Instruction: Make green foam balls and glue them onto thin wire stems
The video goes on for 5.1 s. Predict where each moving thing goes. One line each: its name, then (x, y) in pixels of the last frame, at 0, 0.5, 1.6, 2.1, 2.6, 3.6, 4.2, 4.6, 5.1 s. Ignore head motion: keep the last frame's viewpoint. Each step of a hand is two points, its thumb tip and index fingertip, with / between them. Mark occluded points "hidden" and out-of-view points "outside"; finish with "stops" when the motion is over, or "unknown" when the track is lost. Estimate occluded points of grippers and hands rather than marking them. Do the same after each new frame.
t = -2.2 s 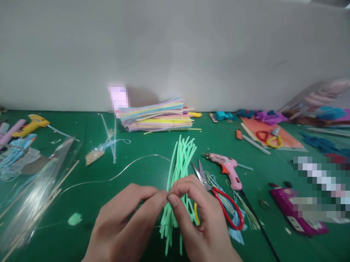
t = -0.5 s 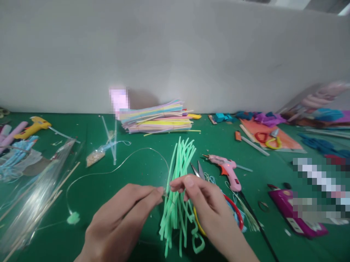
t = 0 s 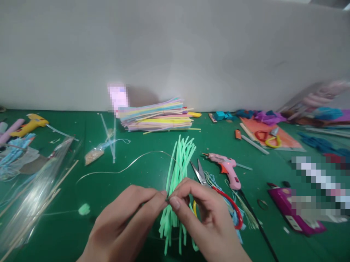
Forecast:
curled green pipe cleaner: (195, 245) (195, 245) (195, 245) (195, 245) (195, 245) (195, 245) (195, 245) (203, 243) (167, 251)
wire stem with green ball: (84, 210) (80, 212) (91, 204) (104, 201) (105, 199) (97, 199) (94, 198) (94, 202) (92, 208)
long thin silver wire: (135, 160) (131, 151) (137, 159) (142, 158) (144, 161) (134, 162) (129, 149) (133, 150) (135, 165)
pink hot glue gun: (225, 164) (225, 164) (225, 164) (225, 164) (225, 164) (228, 157) stops
left hand: (152, 210)/(169, 197) (150, 196)/(160, 193) (148, 209)/(163, 206) (156, 213)/(167, 215) (155, 214)/(167, 217) (145, 183)/(154, 178) (140, 175)/(145, 170) (146, 179)/(153, 176) (150, 210)/(161, 209)
right hand: (172, 197)/(174, 210) (179, 189)/(173, 180) (184, 198)/(175, 194) (172, 211)/(170, 206) (175, 202)/(174, 206) (233, 169)/(236, 169) (180, 199)/(186, 199) (194, 201)/(193, 206) (170, 204)/(171, 197)

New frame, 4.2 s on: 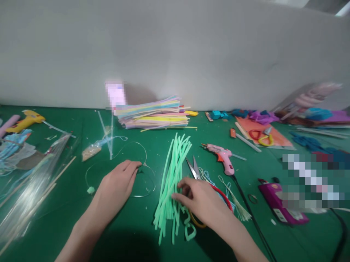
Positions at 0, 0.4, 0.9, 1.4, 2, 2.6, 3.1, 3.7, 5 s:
curled green pipe cleaner: (189, 226) (193, 224) (166, 219) (160, 209) (163, 210) (166, 212) (169, 209) (165, 193) (138, 185)
wire stem with green ball: (91, 191) (91, 194) (89, 198) (86, 203) (83, 203) (84, 205) (77, 207) (67, 208) hidden
long thin silver wire: (126, 145) (129, 145) (131, 158) (132, 155) (127, 150) (121, 150) (118, 160) (112, 182) (89, 140)
left hand: (136, 170)/(141, 166) (141, 173)/(148, 170) (144, 199)/(154, 197) (146, 195)/(156, 198) (144, 198)/(151, 185) (151, 196)/(158, 189) (146, 202)/(156, 207) (145, 194)/(155, 198) (121, 175)/(124, 183)
right hand: (174, 193)/(180, 193) (186, 193)/(186, 198) (163, 193)/(164, 186) (159, 197)/(160, 189) (160, 189)/(167, 183) (159, 194)/(167, 180) (161, 190)/(167, 181) (168, 185)/(169, 186) unknown

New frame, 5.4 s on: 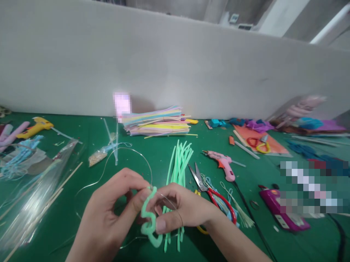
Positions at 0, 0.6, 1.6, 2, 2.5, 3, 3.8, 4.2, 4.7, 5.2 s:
curled green pipe cleaner: (150, 218) (155, 200) (157, 180) (154, 169) (164, 174) (162, 181) (145, 165) (144, 177) (153, 214) (174, 201)
long thin silver wire: (115, 149) (116, 154) (113, 184) (116, 179) (124, 207) (124, 184) (107, 217) (111, 209) (107, 170) (101, 173)
left hand: (145, 187)/(147, 202) (149, 196)/(151, 212) (160, 198)/(157, 212) (156, 187)/(157, 195) (166, 192)/(167, 200) (163, 189)/(163, 202) (144, 184)/(147, 202) (145, 187)/(149, 196) (146, 181)/(151, 183) (151, 187)/(153, 192)
right hand: (156, 247)/(145, 221) (154, 205)/(156, 203) (153, 188)/(152, 190) (177, 172)/(167, 163) (170, 162)/(165, 158) (160, 183)/(150, 179) (149, 182)/(146, 168) (149, 186)/(147, 186) (166, 231)/(156, 232) (193, 215)/(188, 212)

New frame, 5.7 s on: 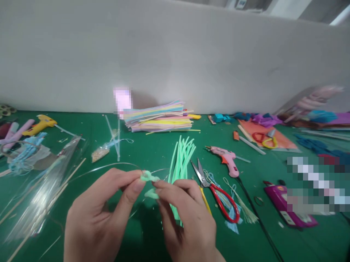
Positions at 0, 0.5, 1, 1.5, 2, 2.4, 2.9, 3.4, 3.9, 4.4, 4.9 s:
curled green pipe cleaner: (151, 185) (155, 185) (156, 179) (159, 209) (153, 196) (161, 194) (170, 178) (153, 192) (144, 185) (136, 200) (146, 200)
wire stem with green ball: hidden hidden hidden hidden hidden hidden (77, 234) (121, 196) hidden hidden hidden
long thin silver wire: (107, 166) (101, 159) (91, 181) (94, 156) (106, 153) (115, 163) (105, 167) (99, 154) (97, 149) (92, 143) (92, 149)
left hand: (142, 180)/(144, 181) (140, 177)/(143, 179) (145, 186)/(148, 189) (142, 187)/(144, 191) (148, 192)/(151, 204) (154, 201)/(153, 220) (151, 188)/(152, 195) (141, 180)/(143, 182) (137, 176)/(137, 179) (133, 178)/(131, 182) (139, 185)/(143, 202)
right hand: (161, 198)/(151, 195) (176, 196)/(171, 189) (145, 213)/(141, 183) (184, 166)/(181, 162) (154, 208)/(156, 202) (154, 204)/(157, 194) (159, 176)/(161, 182) (154, 200)/(150, 179) (151, 195)/(142, 175) (202, 172)/(187, 174) (134, 223)/(137, 214)

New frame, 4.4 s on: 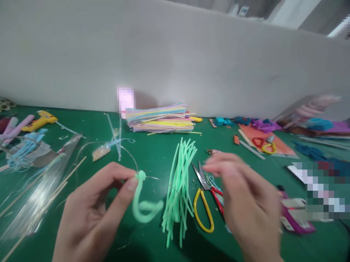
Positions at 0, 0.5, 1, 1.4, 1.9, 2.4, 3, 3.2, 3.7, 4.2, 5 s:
curled green pipe cleaner: (142, 202) (152, 203) (163, 188) (157, 187) (153, 175) (149, 170) (152, 175) (155, 174) (156, 195) (168, 175) (165, 186)
long thin silver wire: (100, 142) (100, 149) (100, 169) (112, 154) (103, 165) (104, 153) (116, 198) (119, 206) (104, 186) (112, 209) (123, 198)
left hand: (139, 179)/(136, 183) (145, 186)/(149, 204) (151, 191)/(154, 201) (154, 189)/(150, 206) (153, 181)/(151, 188) (150, 181)/(148, 186) (150, 184)/(158, 189) (152, 184)/(159, 188) (145, 187)/(158, 179) (154, 183)/(162, 178) (154, 183)/(158, 182)
right hand: (209, 175)/(193, 177) (140, 225)/(141, 216) (160, 189)/(157, 183) (154, 185)/(156, 176) (157, 178)/(152, 166) (154, 184)/(157, 180) (157, 186)/(159, 183) (163, 186)/(167, 171) (164, 206)/(159, 207) (173, 169)/(175, 168) (172, 184)/(176, 183)

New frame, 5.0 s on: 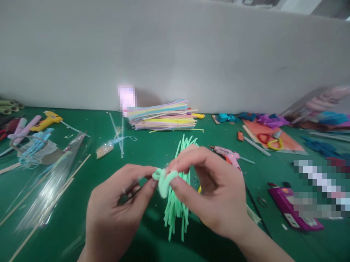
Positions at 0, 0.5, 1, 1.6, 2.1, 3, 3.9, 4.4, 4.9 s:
curled green pipe cleaner: (164, 181) (170, 185) (175, 181) (179, 191) (168, 192) (154, 204) (136, 145) (133, 170) (129, 160)
long thin silver wire: (124, 192) (87, 193) (111, 191) (119, 201) (127, 165) (146, 166) (80, 117) (169, 118) (190, 126)
left hand: (154, 178)/(158, 178) (156, 179)/(160, 181) (159, 180)/(163, 183) (165, 204)/(168, 211) (164, 212)/(163, 218) (131, 203)/(133, 193) (134, 128)/(126, 126) (137, 139)/(137, 143) (134, 137)/(134, 142)
right hand: (171, 179)/(174, 178) (174, 180)/(176, 178) (174, 174)/(176, 173) (170, 199)/(174, 176) (160, 201)/(163, 180) (140, 214)/(158, 204) (160, 149)/(140, 145) unknown

